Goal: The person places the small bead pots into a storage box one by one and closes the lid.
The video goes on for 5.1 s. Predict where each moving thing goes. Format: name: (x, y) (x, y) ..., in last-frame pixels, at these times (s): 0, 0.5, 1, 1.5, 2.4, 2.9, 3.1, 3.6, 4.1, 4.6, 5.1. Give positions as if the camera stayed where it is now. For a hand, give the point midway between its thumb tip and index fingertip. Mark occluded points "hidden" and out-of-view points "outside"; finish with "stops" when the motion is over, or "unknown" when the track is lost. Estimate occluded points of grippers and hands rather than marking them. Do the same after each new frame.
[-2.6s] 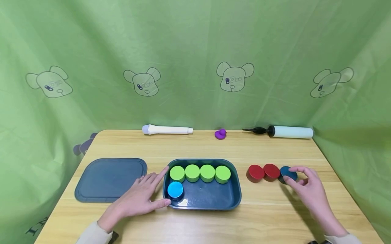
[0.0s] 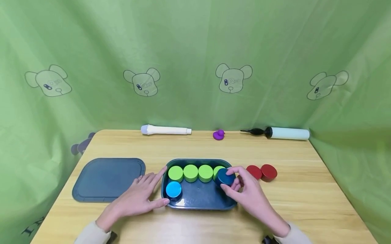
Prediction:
blue bead pot: (225, 178) (203, 187) (193, 192) (190, 191) stops
right hand: (233, 179) (211, 188) (202, 193) (202, 194) (206, 188) (221, 182) (231, 179) (253, 175) (274, 171) (275, 175) (275, 172)

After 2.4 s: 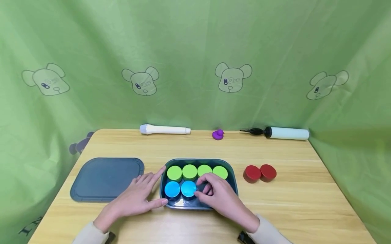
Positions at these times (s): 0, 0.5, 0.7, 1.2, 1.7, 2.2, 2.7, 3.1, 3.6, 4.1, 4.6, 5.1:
red bead pot: (268, 173) (268, 173) (268, 173) (268, 173) (268, 173) (268, 173) (269, 172) (274, 172) (274, 169) (266, 168) (248, 171) (230, 178)
right hand: (205, 188) (220, 182) (230, 179) (252, 175) (273, 171) (274, 175) (274, 172) (279, 169) (280, 166) (272, 168) (255, 171) (236, 179)

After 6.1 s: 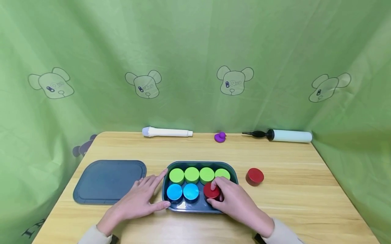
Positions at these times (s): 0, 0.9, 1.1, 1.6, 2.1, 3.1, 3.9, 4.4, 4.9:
right hand: (219, 194) (219, 193) (220, 193) (223, 189) (237, 181) (264, 176) (263, 177) (266, 174) (263, 176)

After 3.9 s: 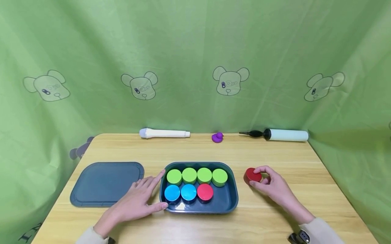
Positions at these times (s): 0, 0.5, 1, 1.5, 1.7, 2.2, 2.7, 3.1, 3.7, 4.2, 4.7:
red bead pot: (252, 176) (254, 175) (251, 175) (240, 179) (236, 180) (226, 186) (222, 192) stops
right hand: (260, 177) (263, 174) (260, 175) (250, 179) (246, 180) (235, 187) (230, 193) (231, 194) (232, 193) (234, 185) (236, 185)

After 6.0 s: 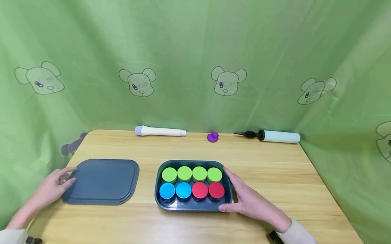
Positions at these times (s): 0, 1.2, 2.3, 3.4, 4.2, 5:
dark blue box lid: (101, 182) (105, 180) (113, 170) (152, 167) (179, 170) (195, 169)
left hand: (88, 173) (87, 170) (93, 164) (130, 158) (152, 163) (168, 165)
right hand: (230, 184) (231, 183) (229, 178) (200, 159) (223, 165) (241, 162)

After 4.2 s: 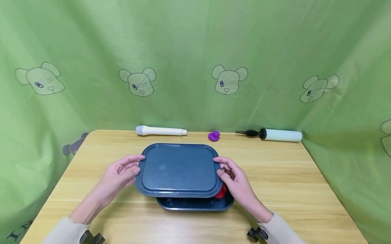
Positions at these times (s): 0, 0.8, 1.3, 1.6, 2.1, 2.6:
dark blue box lid: (180, 169) (196, 169) (197, 163) (197, 163) (196, 171) (195, 180)
left hand: (153, 163) (169, 165) (167, 163) (166, 163) (167, 164) (173, 173)
right hand: (225, 164) (243, 161) (246, 163) (247, 164) (246, 168) (236, 174)

